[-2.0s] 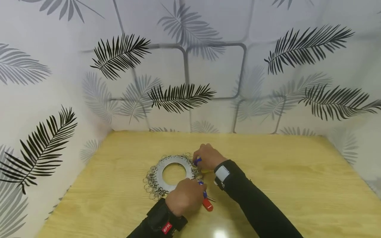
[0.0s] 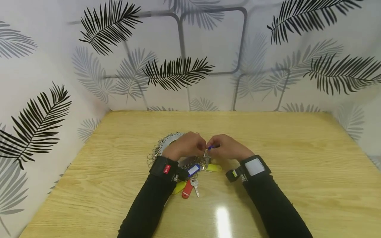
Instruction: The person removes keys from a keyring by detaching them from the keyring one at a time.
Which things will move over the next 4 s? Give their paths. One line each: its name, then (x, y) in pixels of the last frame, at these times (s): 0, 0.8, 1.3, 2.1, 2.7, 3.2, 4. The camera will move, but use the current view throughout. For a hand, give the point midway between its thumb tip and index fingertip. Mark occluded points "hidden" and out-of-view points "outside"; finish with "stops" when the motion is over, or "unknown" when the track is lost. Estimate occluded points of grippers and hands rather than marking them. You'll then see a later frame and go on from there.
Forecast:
key with blue tag: (193, 170) (199, 166) stops
left hand: (202, 150) (198, 145) (203, 143) (204, 146) (209, 145) stops
right hand: (208, 148) (205, 146) (206, 145) (206, 141) stops

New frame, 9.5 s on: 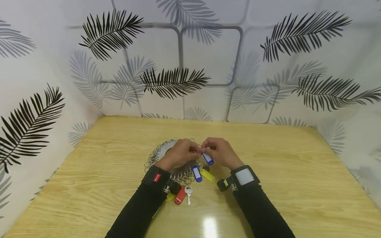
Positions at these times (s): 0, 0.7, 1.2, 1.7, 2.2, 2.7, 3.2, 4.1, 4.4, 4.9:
key with blue tag: (207, 157) (272, 152) (287, 157) stops
key with yellow tag: (208, 175) (208, 175) (208, 175) (208, 175) (209, 175) (211, 168) (210, 164) (206, 156) stops
left hand: (201, 152) (197, 148) (191, 138) (194, 140) (198, 161) (195, 165) (196, 165) (202, 157) (202, 158) (200, 155)
right hand: (202, 147) (257, 141) (279, 146) unknown

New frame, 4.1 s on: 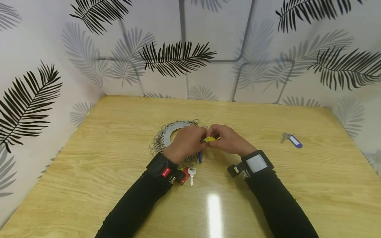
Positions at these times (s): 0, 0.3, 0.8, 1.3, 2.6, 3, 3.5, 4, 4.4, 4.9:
key with yellow tag: (210, 139) (210, 140) (209, 138) (214, 136) (215, 136) (217, 133) (209, 141) (212, 138) (208, 139) (211, 141)
left hand: (205, 141) (205, 142) (203, 139) (204, 137) (205, 141) (207, 142) (203, 138) (202, 135) (202, 134) (208, 139)

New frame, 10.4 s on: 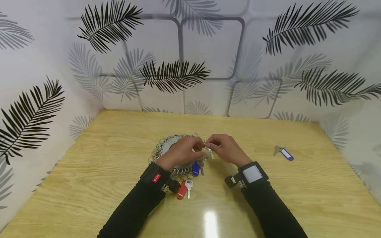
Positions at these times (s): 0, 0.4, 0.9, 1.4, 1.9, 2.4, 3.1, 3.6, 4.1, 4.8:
key with yellow tag: (211, 153) (210, 149) (207, 145) (215, 148) (268, 148) (274, 149) stops
key with blue tag: (196, 169) (196, 169) (196, 169) (196, 169) (196, 169) (196, 169) (204, 172) (213, 156) (210, 156) (209, 149)
left hand: (205, 147) (202, 143) (200, 140) (202, 139) (202, 141) (201, 141) (197, 155) (201, 152) (201, 148) (204, 147)
right hand: (205, 144) (205, 140) (204, 140) (215, 141) (263, 142) (270, 147) (205, 164) (213, 151) (208, 149) (205, 148)

